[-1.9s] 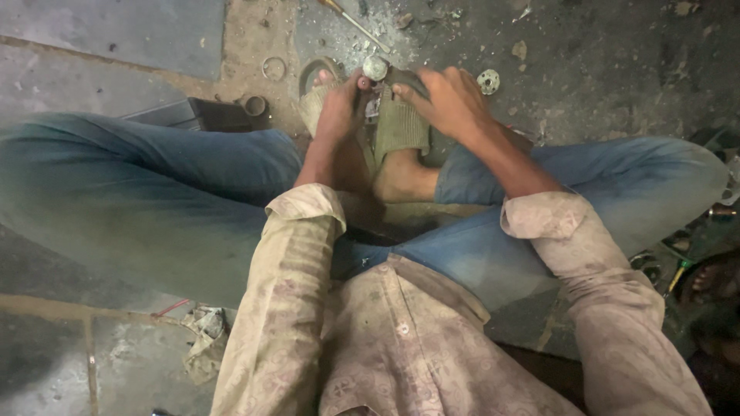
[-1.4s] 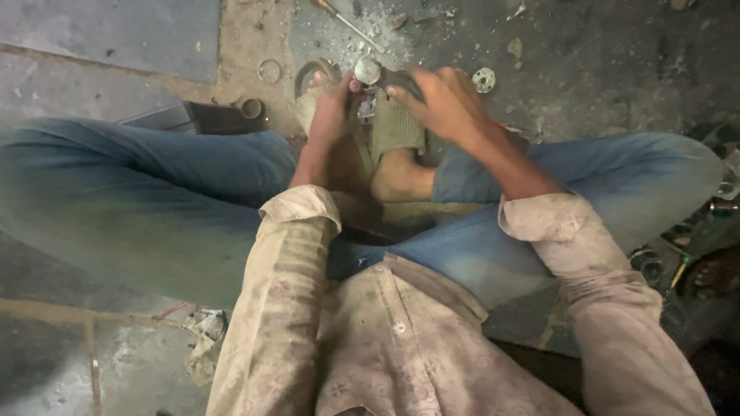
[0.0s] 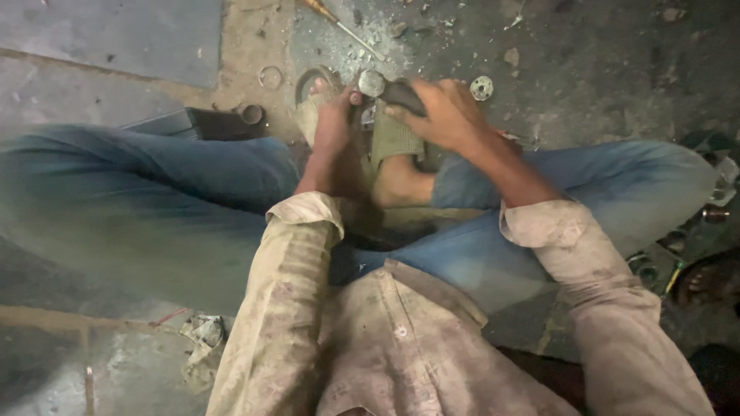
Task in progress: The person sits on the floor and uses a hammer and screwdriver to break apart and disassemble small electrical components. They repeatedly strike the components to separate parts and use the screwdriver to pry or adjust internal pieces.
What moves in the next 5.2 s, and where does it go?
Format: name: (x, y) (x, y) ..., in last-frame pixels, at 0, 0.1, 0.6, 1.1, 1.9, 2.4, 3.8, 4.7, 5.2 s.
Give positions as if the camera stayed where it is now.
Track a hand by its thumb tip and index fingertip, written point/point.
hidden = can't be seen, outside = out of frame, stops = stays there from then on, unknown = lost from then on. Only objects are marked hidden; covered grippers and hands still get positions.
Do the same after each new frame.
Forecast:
metal hammer with dark handle: (405, 95) (404, 95) (408, 107) (402, 96) (426, 58) (416, 79) (449, 134) (418, 102) (424, 93)
red-handled screwdriver: (355, 99) (356, 100) hidden hidden (356, 77) (353, 83) (384, 102) (377, 94) (373, 89)
left hand: (357, 94)/(362, 85) (363, 102)/(362, 96) (364, 107)/(360, 108) (373, 102)/(371, 99) (364, 80)/(362, 68) (364, 92)/(358, 78) (380, 107)/(382, 105) (378, 106)/(383, 86) (374, 90)/(373, 86)
right hand: (389, 113)/(407, 88) (390, 113)/(407, 85) (390, 123)/(403, 93) (393, 108)/(415, 85) (412, 73)/(421, 59) (401, 90)/(422, 87) (412, 135)/(433, 117) (415, 119)/(429, 96) (409, 102)/(438, 97)

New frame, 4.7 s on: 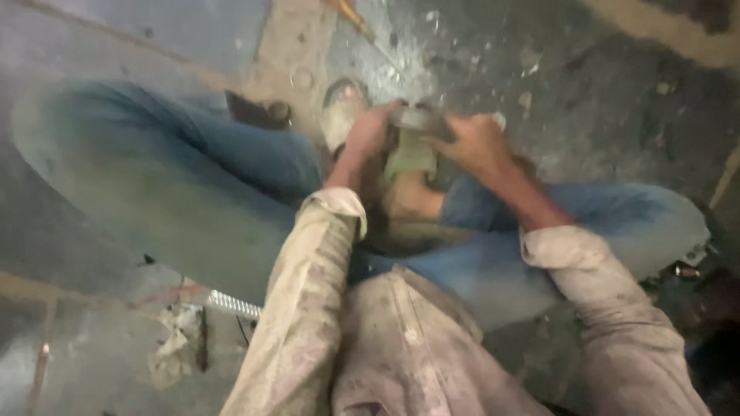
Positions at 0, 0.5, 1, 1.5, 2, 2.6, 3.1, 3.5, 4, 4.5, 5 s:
metal hammer with dark handle: (439, 127) (446, 120) (445, 115) (444, 115) (446, 114) (446, 115) (446, 114) (445, 129) (452, 116) (448, 119) (452, 129)
red-handled screwdriver: (400, 114) (398, 109) (396, 96) (395, 90) (387, 74) (385, 90) (391, 106) (394, 121) (404, 121) (405, 117) (403, 114)
left hand: (399, 125)/(406, 108) (399, 109)/(397, 106) (396, 105)/(391, 82) (400, 91)/(395, 78) (394, 85)/(386, 85) (400, 103)/(390, 87) (393, 114)/(395, 102) (396, 128)/(393, 123) (406, 119)/(409, 106) (407, 113)/(404, 108) (402, 117)/(405, 101)
right hand: (435, 142)/(450, 124) (432, 126)/(457, 126) (431, 121)/(458, 128) (430, 117)/(456, 130) (432, 113)/(461, 123) (434, 117)/(459, 128) (433, 114)/(456, 125) (430, 135)/(450, 116) (453, 129)/(463, 115) (439, 127)/(448, 113) (446, 144)/(453, 127)

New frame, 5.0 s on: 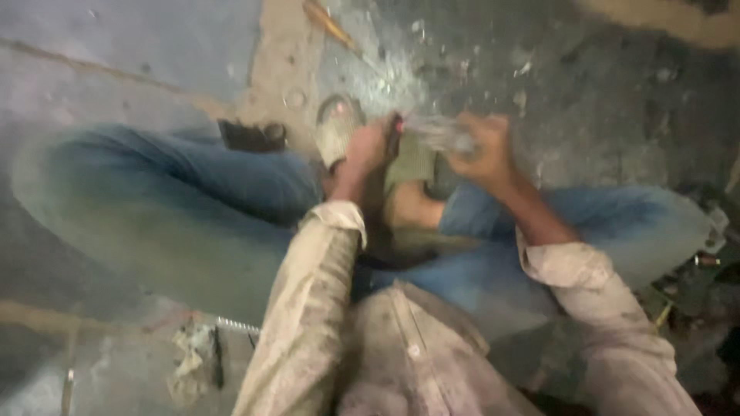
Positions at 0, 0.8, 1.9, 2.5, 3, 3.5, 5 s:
metal hammer with dark handle: (449, 136) (449, 125) (470, 109) (454, 114) stops
red-handled screwdriver: (399, 125) (404, 124) hidden (352, 98) (370, 100) hidden (372, 100)
small metal motor housing: hidden hidden (412, 90) (333, 67) (358, 70) (377, 94) (357, 88)
left hand: (399, 128)/(400, 112) (414, 132)/(400, 103) (423, 44)/(418, 95) (308, 11)/(328, 50) (343, 18)/(355, 50) (378, 49)/(390, 81) (331, 36)/(347, 66)
right hand: (444, 152)/(450, 134) (442, 136)/(449, 111) (451, 105)/(475, 105) (437, 111)/(463, 85) (433, 111)/(464, 83) stops

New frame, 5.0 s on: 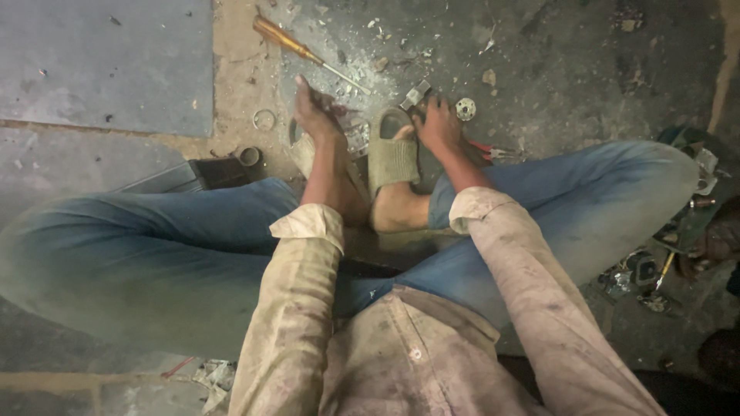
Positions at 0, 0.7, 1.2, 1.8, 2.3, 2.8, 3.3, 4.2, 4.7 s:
metal hammer with dark handle: (422, 107) (421, 111) (428, 64) (400, 106) (429, 104) (425, 110) (409, 110) (422, 97) (451, 132)
red-handled screwdriver: (339, 111) (342, 107) (356, 107) (364, 115) (369, 112) (369, 112) (370, 114) (371, 118) (382, 118)
small metal motor housing: (321, 102) (344, 94) hidden hidden hidden hidden hidden hidden (362, 122)
left hand: (284, 55)/(307, 81) (365, 75)/(356, 73) (370, 107)/(374, 94) (376, 119)/(374, 106) (378, 112)/(379, 111) (379, 118)/(378, 111) (383, 114)/(376, 109) (351, 119)/(358, 99) (312, 103)/(305, 82)
right hand: (399, 105)/(425, 75) (403, 109)/(427, 77) (402, 63)/(428, 44) (391, 124)/(409, 91) (405, 125)/(413, 100) (394, 123)/(407, 101) (394, 118)/(417, 113) (402, 91)/(428, 75) (369, 114)/(377, 101)

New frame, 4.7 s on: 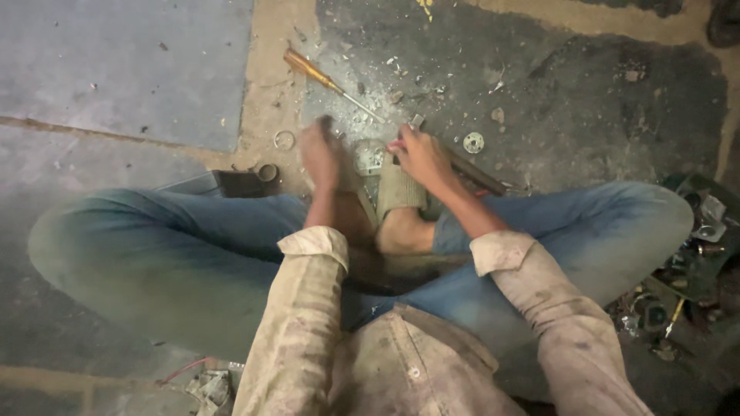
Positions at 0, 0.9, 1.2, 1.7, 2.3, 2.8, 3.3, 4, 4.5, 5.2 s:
red-handled screwdriver: (395, 146) hidden hidden hidden hidden hidden (380, 109) (360, 101) (336, 97) (333, 100)
small metal motor housing: (370, 158) (370, 158) (370, 158) (370, 158) (370, 158) (370, 158) (350, 151) (324, 141) (323, 143) (329, 147)
left hand: (331, 128)/(327, 108) (329, 151)/(331, 142) (324, 143)/(309, 130) (304, 39)/outside (321, 75)/(312, 48) (299, 85)/(295, 65) (336, 88)/(324, 89) (302, 98)/(315, 98) (294, 101)/(312, 90) (294, 103)/(319, 95)
right hand: (384, 140)/(392, 129) (391, 133)/(402, 124) (385, 122)/(397, 112) (381, 117)/(395, 86) (379, 117)/(393, 78) (378, 117)/(388, 80) (366, 98)/(378, 90) (367, 114)/(425, 63) (372, 109)/(409, 48) (352, 119)/(392, 57)

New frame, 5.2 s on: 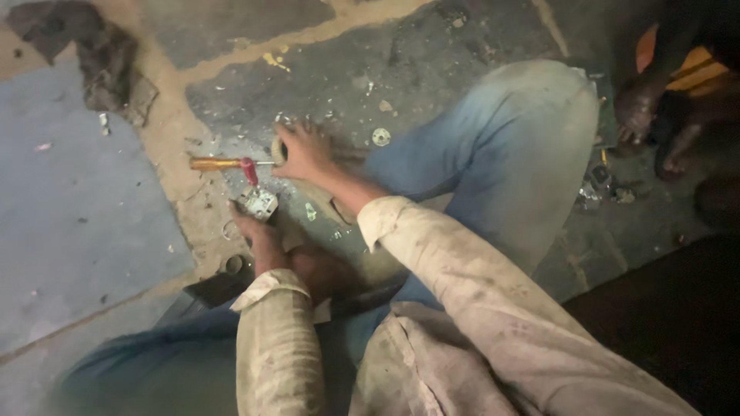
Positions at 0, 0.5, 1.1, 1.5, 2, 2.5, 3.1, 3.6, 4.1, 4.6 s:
red-handled screwdriver: (250, 172) (248, 185) (302, 169) (307, 182) (316, 202) (313, 206) (325, 206) (329, 197) (319, 205) (280, 218)
small metal motor housing: (260, 205) (261, 207) (247, 186) (264, 201) (277, 215) (281, 224) (286, 228) (279, 229) (273, 225) (253, 237)
left hand: (218, 192)/(235, 174) (218, 198)/(237, 179) (231, 182)/(216, 182) (253, 200)/(211, 197) (285, 224)/(261, 199) (260, 221)/(261, 204) (274, 220)/(281, 214) (240, 225)/(261, 204) (256, 224)/(260, 197) (223, 241)/(248, 209)
right hand: (269, 174)/(269, 112) (312, 191)/(321, 188) (270, 195)/(272, 188) (309, 205)/(314, 201) (316, 215)/(331, 194) (312, 215)/(329, 200) (323, 215)/(342, 206) (322, 205)/(348, 201) (314, 216)/(340, 209) (293, 224)/(324, 226)

